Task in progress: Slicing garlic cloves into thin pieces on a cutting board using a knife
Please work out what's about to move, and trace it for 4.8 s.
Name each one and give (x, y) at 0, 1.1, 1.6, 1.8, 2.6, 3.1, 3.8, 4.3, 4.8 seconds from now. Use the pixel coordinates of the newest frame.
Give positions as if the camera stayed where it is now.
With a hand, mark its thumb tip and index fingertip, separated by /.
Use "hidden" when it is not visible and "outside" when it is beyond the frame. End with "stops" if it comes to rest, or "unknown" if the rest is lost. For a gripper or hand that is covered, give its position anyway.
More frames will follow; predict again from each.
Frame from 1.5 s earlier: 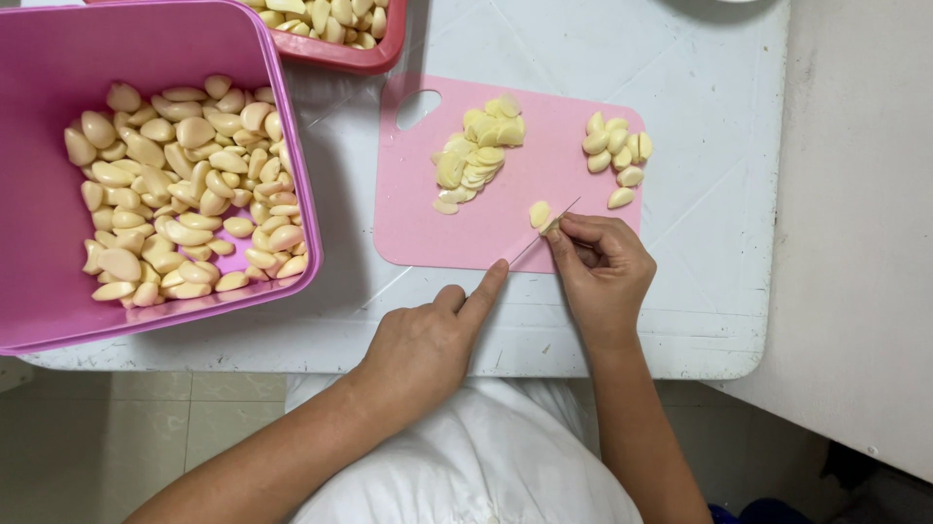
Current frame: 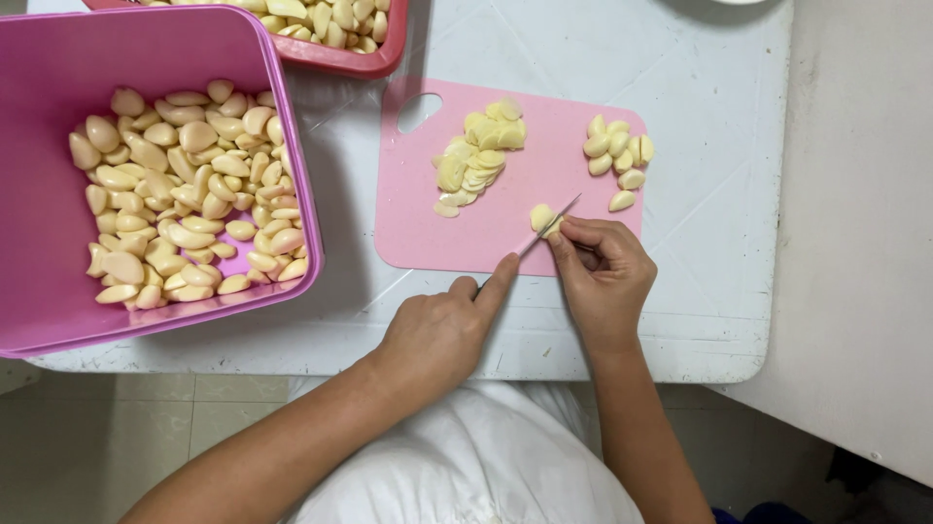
left hand: (468, 313)/(508, 258) (461, 323)/(503, 266) (450, 331)/(492, 272) stops

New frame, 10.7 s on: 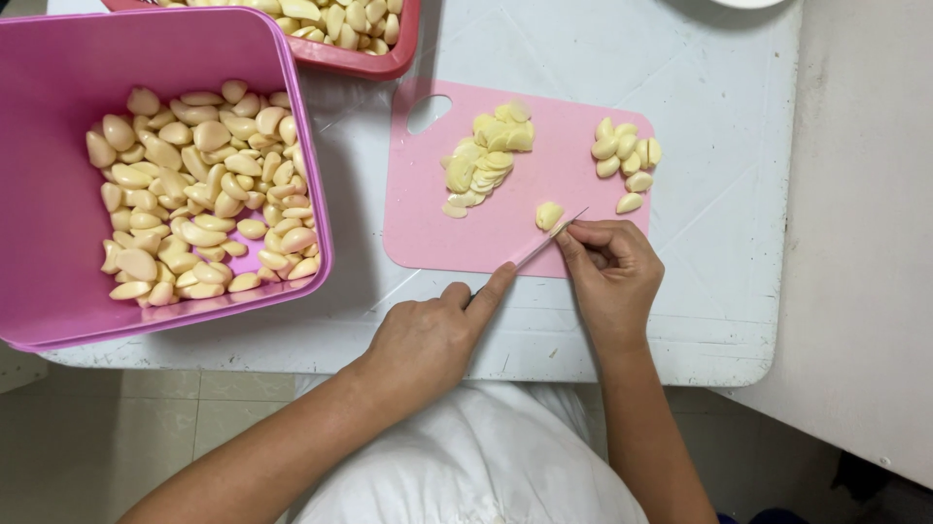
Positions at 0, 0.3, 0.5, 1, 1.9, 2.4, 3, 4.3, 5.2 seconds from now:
small paring knife: (532, 256) (529, 255) (533, 250) (517, 247) (513, 247) (513, 251) (528, 257) (537, 252) (537, 248)
peeled garlic clove: (561, 230) (561, 227) (561, 229) (566, 228) (651, 158) hidden hidden hidden hidden
peeled garlic clove: (608, 166) (608, 166) (608, 166) (608, 166) (608, 166) (606, 173) (569, 226) stops
left hand: (462, 320)/(506, 263) (461, 318)/(502, 264) (469, 313)/(509, 260) (458, 310)/(496, 255) (461, 299)/(494, 254) (463, 301)/(492, 254) (477, 310)/(507, 262) stops
right hand: (561, 232)/(573, 230) (562, 231)/(572, 229) (561, 230)/(573, 230) (561, 236)/(576, 224) (654, 172)/(661, 153) (602, 184)/(609, 173) (570, 233)/(581, 217) stops

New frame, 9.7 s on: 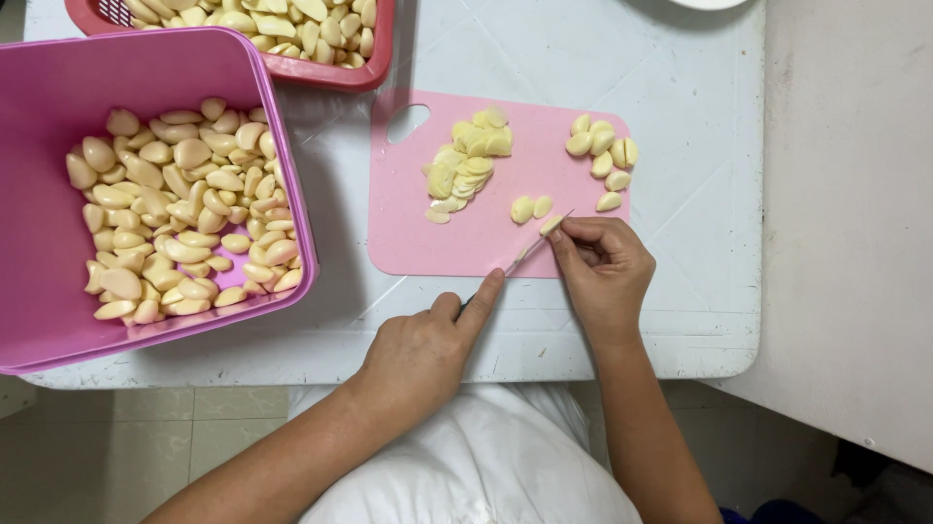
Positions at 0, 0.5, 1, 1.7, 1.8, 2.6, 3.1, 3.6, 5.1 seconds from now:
small paring knife: (518, 262) (532, 248) (520, 256) (529, 249) (533, 242) (520, 259) (527, 255) (524, 256) (508, 268)
left hand: (453, 330)/(493, 274) (468, 314)/(506, 260) (457, 324)/(494, 268) (477, 313)/(511, 260) (481, 304)/(516, 253) (454, 326)/(495, 271) (470, 321)/(507, 266) (468, 326)/(504, 269) (449, 341)/(483, 288)

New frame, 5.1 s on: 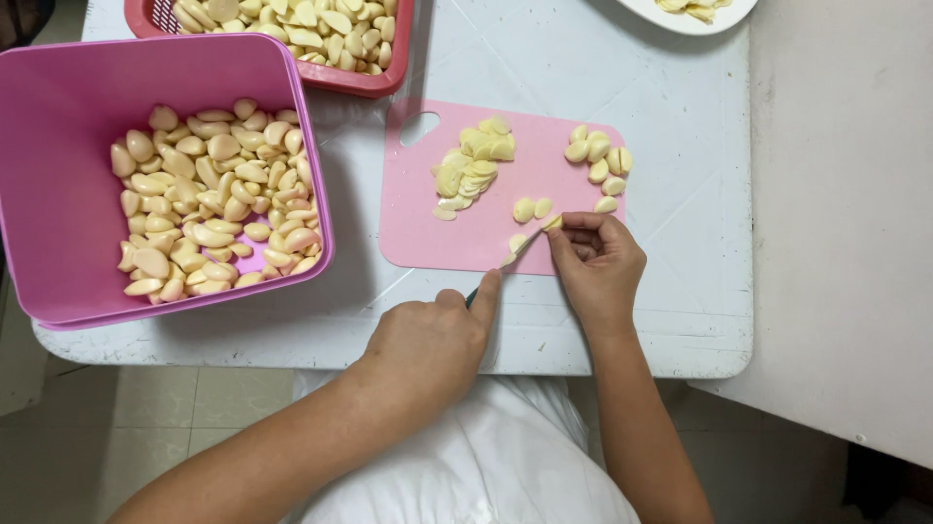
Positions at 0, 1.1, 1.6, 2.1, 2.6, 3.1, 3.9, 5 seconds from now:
small paring knife: (510, 261) (508, 271) (516, 248) (524, 249) (523, 249) (529, 244) stops
left hand: (453, 328)/(486, 279) (433, 330)/(471, 285) (464, 301)/(497, 253) (471, 314)/(500, 266) (466, 310)/(498, 261) (474, 304)/(507, 256) (469, 309)/(506, 262) (473, 305)/(510, 255)

